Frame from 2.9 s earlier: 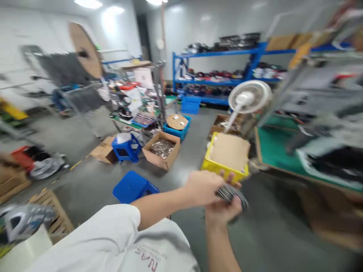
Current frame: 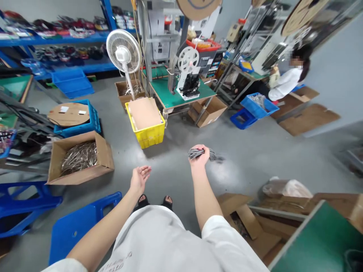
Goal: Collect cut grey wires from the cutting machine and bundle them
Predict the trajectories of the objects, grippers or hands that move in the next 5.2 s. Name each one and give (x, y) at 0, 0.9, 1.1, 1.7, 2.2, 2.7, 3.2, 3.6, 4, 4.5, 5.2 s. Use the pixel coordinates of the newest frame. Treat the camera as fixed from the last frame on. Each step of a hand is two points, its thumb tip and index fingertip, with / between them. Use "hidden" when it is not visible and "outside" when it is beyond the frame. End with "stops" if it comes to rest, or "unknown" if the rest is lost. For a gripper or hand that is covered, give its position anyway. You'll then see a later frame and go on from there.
bundle of grey wires: (204, 154) (158, 182) (144, 184) (212, 141) (189, 148) (197, 149) (205, 151) (225, 124) (164, 173) (154, 185) (203, 144)
left hand: (139, 167)/(148, 166) (112, 195)/(121, 191) (113, 193)/(120, 189) (142, 164)/(150, 160) (148, 154)/(156, 147) (115, 189)/(122, 186) (142, 164)/(149, 161) (151, 146)/(162, 136) (119, 187)/(124, 183) (128, 176)/(132, 174) (151, 149)/(161, 143)
right hand: (202, 146)/(204, 149) (180, 168)/(184, 170) (174, 165)/(176, 165) (183, 149)/(187, 148) (179, 153)/(181, 153) unknown

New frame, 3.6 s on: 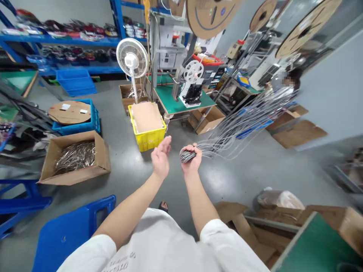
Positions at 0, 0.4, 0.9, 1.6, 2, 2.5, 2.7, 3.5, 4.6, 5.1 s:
bundle of grey wires: (230, 132) (166, 177) (155, 189) (208, 150) (163, 181) (161, 188) (191, 171) (184, 167) (202, 150) (170, 161)
left hand: (159, 148)/(169, 140) (121, 188)/(126, 184) (130, 177)/(134, 176) (157, 151)/(167, 146) (123, 186)/(130, 181) (133, 177)/(138, 175) (140, 173)/(146, 171) (140, 165)/(147, 156) (134, 167)/(143, 159) (166, 168)/(159, 155)
right hand: (192, 150)/(193, 148) (181, 162)/(184, 163) (185, 163)/(188, 162) (179, 158)/(181, 157) (182, 165)/(184, 166) (188, 160)/(191, 162) (202, 157)/(205, 160) (197, 160)/(198, 159) (190, 148)/(192, 147) (170, 158)/(171, 158)

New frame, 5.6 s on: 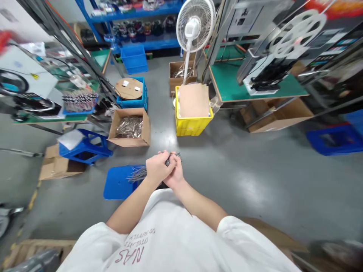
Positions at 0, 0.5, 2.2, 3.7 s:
bundle of grey wires: (153, 168) (181, 158) outside outside
left hand: (171, 158)/(169, 160) (174, 152)/(171, 153) (338, 245)/(335, 248) outside
right hand: (172, 156)/(170, 155) (178, 188)/(174, 185) unknown

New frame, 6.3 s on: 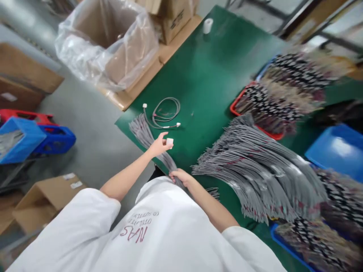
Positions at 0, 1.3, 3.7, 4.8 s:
small roll of clear tape: (170, 142) (156, 177) hidden (170, 161)
left hand: (172, 145)/(171, 138) (159, 176)/(160, 174) (179, 161)/(174, 161) (167, 172)/(169, 162)

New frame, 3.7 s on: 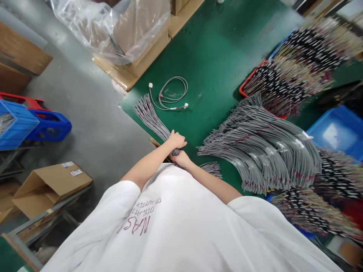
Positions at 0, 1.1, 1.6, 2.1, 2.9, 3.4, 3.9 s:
left hand: (188, 141)/(184, 141) (176, 152)/(177, 144) (176, 150)/(173, 147) (186, 148)/(178, 144) (175, 142)/(174, 144) (178, 135)/(178, 141) (163, 142)/(167, 141)

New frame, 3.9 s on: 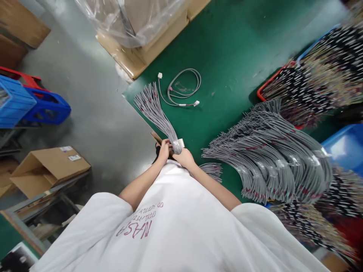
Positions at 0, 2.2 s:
left hand: (169, 141)/(172, 140) (178, 136)/(178, 136)

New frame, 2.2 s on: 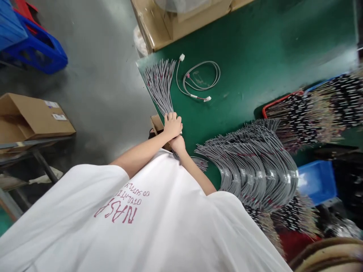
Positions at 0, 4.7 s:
bundle of grey wires: (173, 132) (188, 146)
left hand: (181, 123)/(181, 122) (220, 117)/(224, 110)
right hand: (166, 138)/(167, 139) (186, 149)/(190, 145)

